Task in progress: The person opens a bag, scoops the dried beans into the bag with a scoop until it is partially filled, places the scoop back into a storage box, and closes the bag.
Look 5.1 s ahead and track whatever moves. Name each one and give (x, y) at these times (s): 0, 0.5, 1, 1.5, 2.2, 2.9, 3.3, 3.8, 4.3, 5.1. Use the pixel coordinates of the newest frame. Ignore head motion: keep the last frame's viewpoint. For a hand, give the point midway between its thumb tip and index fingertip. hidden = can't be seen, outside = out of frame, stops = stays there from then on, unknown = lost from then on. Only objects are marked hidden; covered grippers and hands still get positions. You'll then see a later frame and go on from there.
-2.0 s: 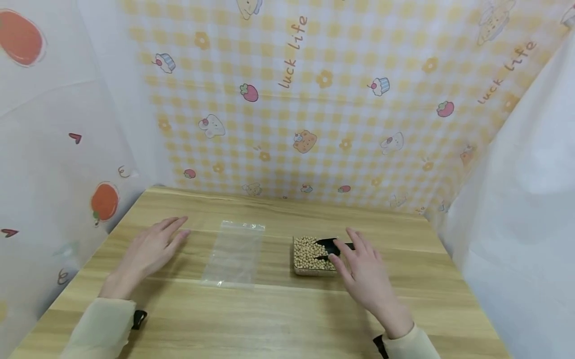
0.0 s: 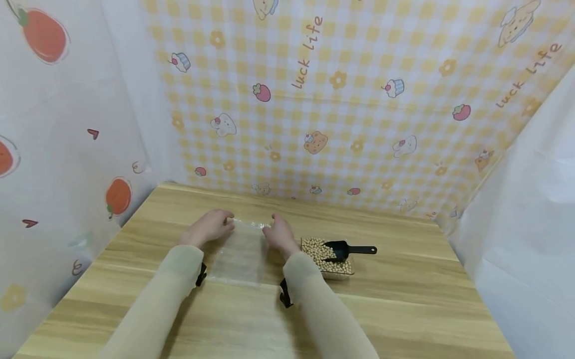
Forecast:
clear plastic zip bag: (241, 252) (239, 252) (238, 252) (237, 254) (230, 254) (236, 251) (244, 255) (263, 258) (277, 240) (275, 236)
left hand: (229, 222) (231, 224) (231, 226) (230, 227) (219, 225) (222, 214) (231, 213) (243, 216) (265, 219) (268, 226)
right hand: (265, 221) (265, 230) (263, 233) (261, 235) (248, 228) (250, 219) (259, 225) (275, 233) (289, 233) (277, 245)

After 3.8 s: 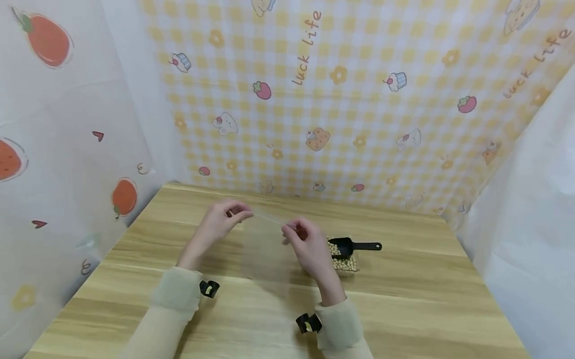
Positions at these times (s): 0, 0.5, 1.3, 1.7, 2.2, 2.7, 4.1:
clear plastic zip bag: (266, 255) (280, 237) (278, 234) (280, 233) (289, 243) (295, 246) (297, 250)
left hand: (246, 214) (267, 217) (271, 224) (274, 229) (285, 234) (294, 243) (296, 245)
right hand: (278, 230) (291, 230) (279, 242) (286, 243) (293, 228) (298, 227) (299, 239)

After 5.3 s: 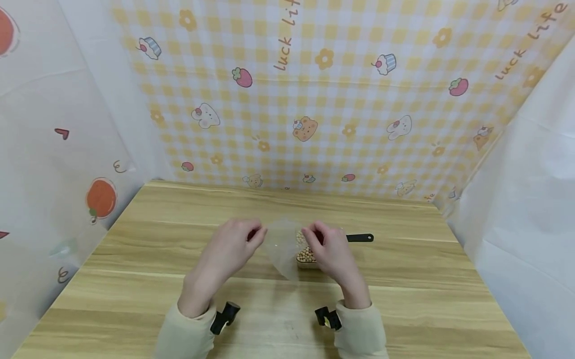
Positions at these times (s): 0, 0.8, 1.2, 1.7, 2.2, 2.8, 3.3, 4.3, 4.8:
clear plastic zip bag: (284, 248) (281, 262) (272, 253) (276, 250) (276, 246) (280, 242) (281, 240) (277, 232) (280, 233)
left hand: (256, 239) (269, 248) (261, 235) (261, 238) (259, 234) (265, 229) stops
right hand: (302, 239) (280, 241) (276, 249) (283, 242) (284, 234) (289, 232) (287, 231) (353, 227) (355, 237)

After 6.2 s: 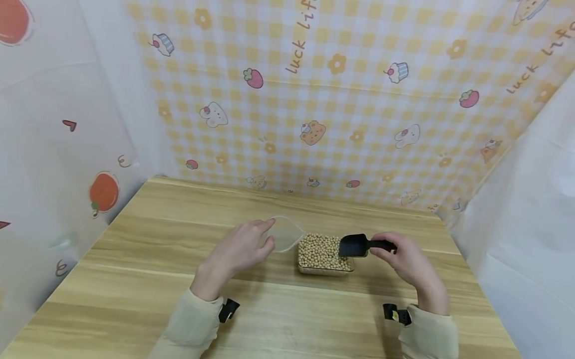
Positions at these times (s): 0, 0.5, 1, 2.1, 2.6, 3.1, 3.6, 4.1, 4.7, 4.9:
clear plastic zip bag: (284, 236) (283, 237) (284, 236) (283, 238) (284, 239) (281, 245) (281, 250) (280, 248) (285, 242) (284, 242)
black plastic scoop: (362, 244) (350, 247) (340, 247) (349, 240) (340, 232) (314, 235) (308, 237) (309, 239) (351, 233) (357, 236)
right hand: (369, 248) (356, 250) (343, 250) (359, 245) (349, 237) (323, 239) (315, 243) (315, 245) (361, 238) (366, 241)

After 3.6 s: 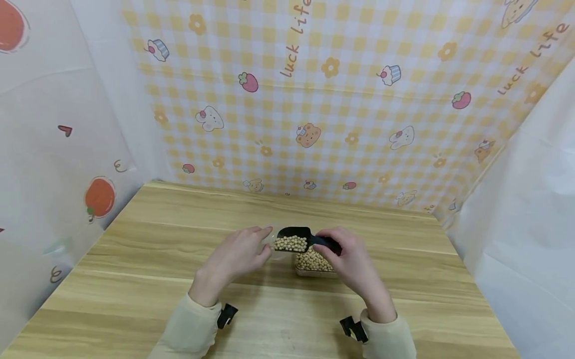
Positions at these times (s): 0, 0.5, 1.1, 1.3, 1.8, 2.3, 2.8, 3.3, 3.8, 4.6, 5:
clear plastic zip bag: (278, 252) (276, 251) (282, 245) (280, 244) stops
black plastic scoop: (304, 239) (305, 241) (346, 234) (352, 237) (359, 243) (359, 241) (349, 246) (338, 250) (337, 250) (342, 247) (342, 240)
right hand: (311, 245) (311, 247) (357, 240) (362, 243) (366, 246) (363, 242) (353, 248) (342, 253) (341, 253) (352, 252) (349, 244)

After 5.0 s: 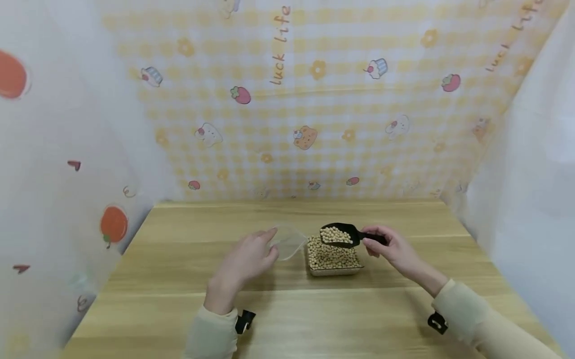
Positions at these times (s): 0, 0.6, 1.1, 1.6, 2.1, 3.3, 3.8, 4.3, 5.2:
black plastic scoop: (351, 235) (321, 231) (311, 234) (307, 233) (305, 233) (359, 231) (363, 238) (357, 242) (350, 247)
right hand: (359, 238) (330, 232) (319, 234) (313, 235) (310, 235) (364, 232) (366, 238) (359, 243) (353, 248)

